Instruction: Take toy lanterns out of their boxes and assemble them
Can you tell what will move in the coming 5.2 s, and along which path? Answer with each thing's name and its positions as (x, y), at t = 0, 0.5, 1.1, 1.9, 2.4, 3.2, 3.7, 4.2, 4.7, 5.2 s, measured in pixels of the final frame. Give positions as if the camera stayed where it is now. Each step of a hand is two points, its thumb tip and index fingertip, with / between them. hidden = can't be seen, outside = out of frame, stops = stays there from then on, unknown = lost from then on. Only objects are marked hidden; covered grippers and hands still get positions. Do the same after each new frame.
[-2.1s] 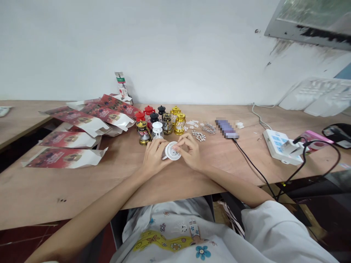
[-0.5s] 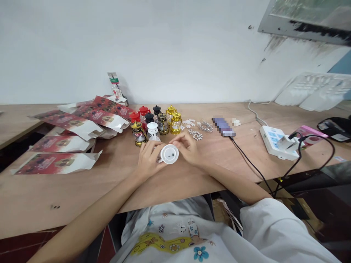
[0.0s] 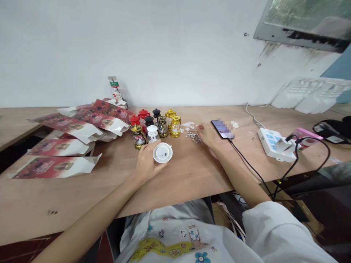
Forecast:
white toy lantern: (162, 153) (163, 154) (164, 155) (167, 157) (169, 160) (164, 158) (162, 153) (157, 153) (159, 157) (160, 158)
small white plastic tab: hidden hidden hidden hidden hidden (186, 131) (174, 141) (168, 154) (167, 153) hidden
left hand: (165, 158)/(163, 144) (166, 158)/(163, 144) (167, 158)/(165, 148) (169, 159)/(167, 149) (170, 159)/(171, 153) (166, 160)/(163, 150) (162, 161)/(157, 138) (160, 153)/(153, 144) (157, 153)/(157, 148) (160, 151)/(160, 149)
right hand: (201, 130)/(198, 128) (190, 134)/(190, 130) (186, 137)/(184, 137) (201, 128)/(199, 126) (186, 130)/(184, 129) (184, 130)/(184, 132) (175, 141)/(175, 144) (169, 153)/(172, 157) (168, 156)/(168, 159) (168, 158)/(170, 161)

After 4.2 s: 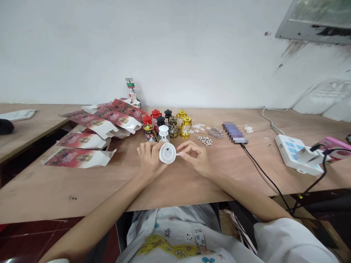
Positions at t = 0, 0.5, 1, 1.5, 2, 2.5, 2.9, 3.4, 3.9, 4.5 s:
white toy lantern: (167, 153) (169, 157) (170, 158) (171, 158) (169, 158) (170, 162) (170, 162) (173, 165) stops
left hand: (169, 153)/(164, 143) (167, 152)/(167, 147) (169, 151)/(170, 149) (170, 152)/(172, 150) (173, 157)/(169, 149) (177, 162)/(172, 152) (178, 164)/(173, 154) (179, 176)/(179, 163) stops
right hand: (179, 153)/(181, 157) (177, 156)/(177, 159) (177, 158)/(179, 161) (177, 158)/(178, 162) (196, 135)/(194, 134) (215, 135)/(212, 134) (209, 129)/(209, 127) (181, 168)/(179, 168) (183, 166)/(180, 166) (182, 168)/(178, 169)

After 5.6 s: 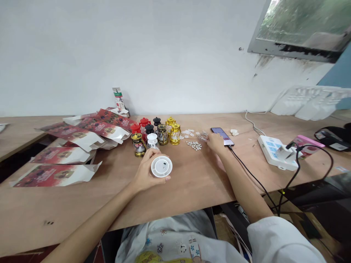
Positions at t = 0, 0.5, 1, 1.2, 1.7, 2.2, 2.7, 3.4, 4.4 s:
white toy lantern: (161, 167) (160, 164) (161, 166) (158, 164) (162, 159) (167, 156) (159, 151) (155, 150) (155, 152)
thin metal wire handle: hidden hidden hidden (210, 124) (202, 129) (192, 136) (180, 144) hidden (174, 149)
left hand: (170, 177)/(168, 159) (169, 174)/(167, 159) (169, 175)/(167, 159) (169, 173)/(166, 156) (160, 162)/(155, 150) (163, 161)/(157, 150) (158, 155)/(148, 147) (153, 154)/(144, 145) (150, 155)/(145, 146)
right hand: (208, 141)/(207, 141) (209, 134)/(208, 135) (214, 129)/(213, 130) (210, 126)/(210, 127) (184, 158)/(182, 154) (181, 152)/(180, 137) (179, 152)/(180, 137) (177, 163)/(172, 156) (173, 160)/(174, 143)

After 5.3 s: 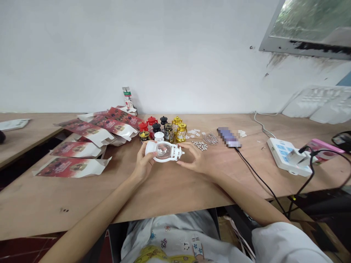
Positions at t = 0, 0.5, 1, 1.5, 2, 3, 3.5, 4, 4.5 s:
white toy lantern: (163, 151) (163, 151) (163, 151) (169, 150) (180, 156) (191, 145) (191, 145) (192, 145) (188, 149)
red cardboard lantern box: (87, 131) (87, 131) (87, 131) (87, 131) (87, 131) (87, 131) (87, 130) (86, 124) (151, 119)
thin metal wire handle: (183, 152) (183, 151) (184, 151) (187, 146) (190, 142) hidden hidden hidden hidden
left hand: (158, 152)/(155, 144) (158, 153)/(155, 144) (158, 154)/(153, 144) (167, 155)/(160, 147) (179, 169)/(171, 157) (145, 150)/(149, 138) (90, 136)/(101, 124) (91, 124)/(87, 114) (160, 139)/(156, 129)
right hand: (177, 162)/(177, 146) (178, 162)/(178, 147) (179, 161)/(178, 147) (189, 142)/(187, 137) (192, 146)/(188, 137) (186, 146)/(191, 131) (189, 147)/(194, 134) (190, 150)/(192, 139) (172, 152)/(173, 136)

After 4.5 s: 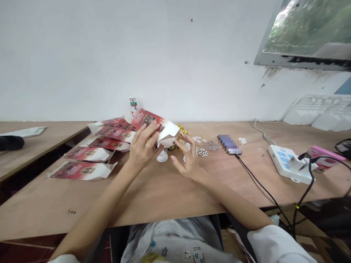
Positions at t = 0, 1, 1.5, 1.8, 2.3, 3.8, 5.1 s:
red cardboard lantern box: (155, 126) (159, 142) (166, 153) (162, 156) (158, 157) (164, 159) (177, 144)
left hand: (163, 145)/(160, 136) (171, 156)/(171, 155) (172, 165)/(169, 158) (176, 159)/(176, 143) (173, 159)/(173, 150) (182, 172)/(182, 167) (181, 176)/(178, 152)
right hand: (174, 157)/(175, 142) (185, 154)/(180, 145) (185, 157)/(183, 150) (184, 151)/(185, 139) (179, 154)/(178, 148) (184, 164)/(175, 151) (181, 158)/(191, 133)

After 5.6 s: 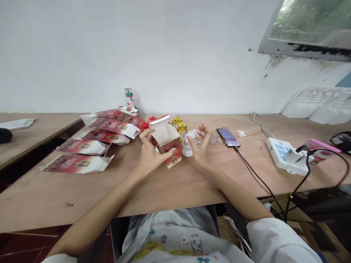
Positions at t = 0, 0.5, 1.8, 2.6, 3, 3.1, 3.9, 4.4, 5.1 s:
white toy lantern: (188, 145) (199, 128) (185, 145) (184, 150) hidden hidden hidden hidden hidden
red cardboard lantern box: (168, 145) (179, 151) (183, 155) (182, 157) (182, 156) (182, 156) (164, 88) (151, 113) (150, 113)
left hand: (174, 149)/(156, 131) (181, 160)/(168, 140) (184, 164)/(169, 137) (183, 164)/(181, 146) (182, 162)/(174, 140) (182, 162)/(170, 139) (188, 173)/(187, 157) stops
right hand: (187, 139)/(199, 125) (193, 133)/(201, 114) (184, 149)/(184, 149) (188, 143)/(183, 122) (188, 144)/(179, 143) (188, 144)/(179, 142) (166, 95)/(171, 67) (151, 116)/(148, 106) (171, 106)/(166, 100)

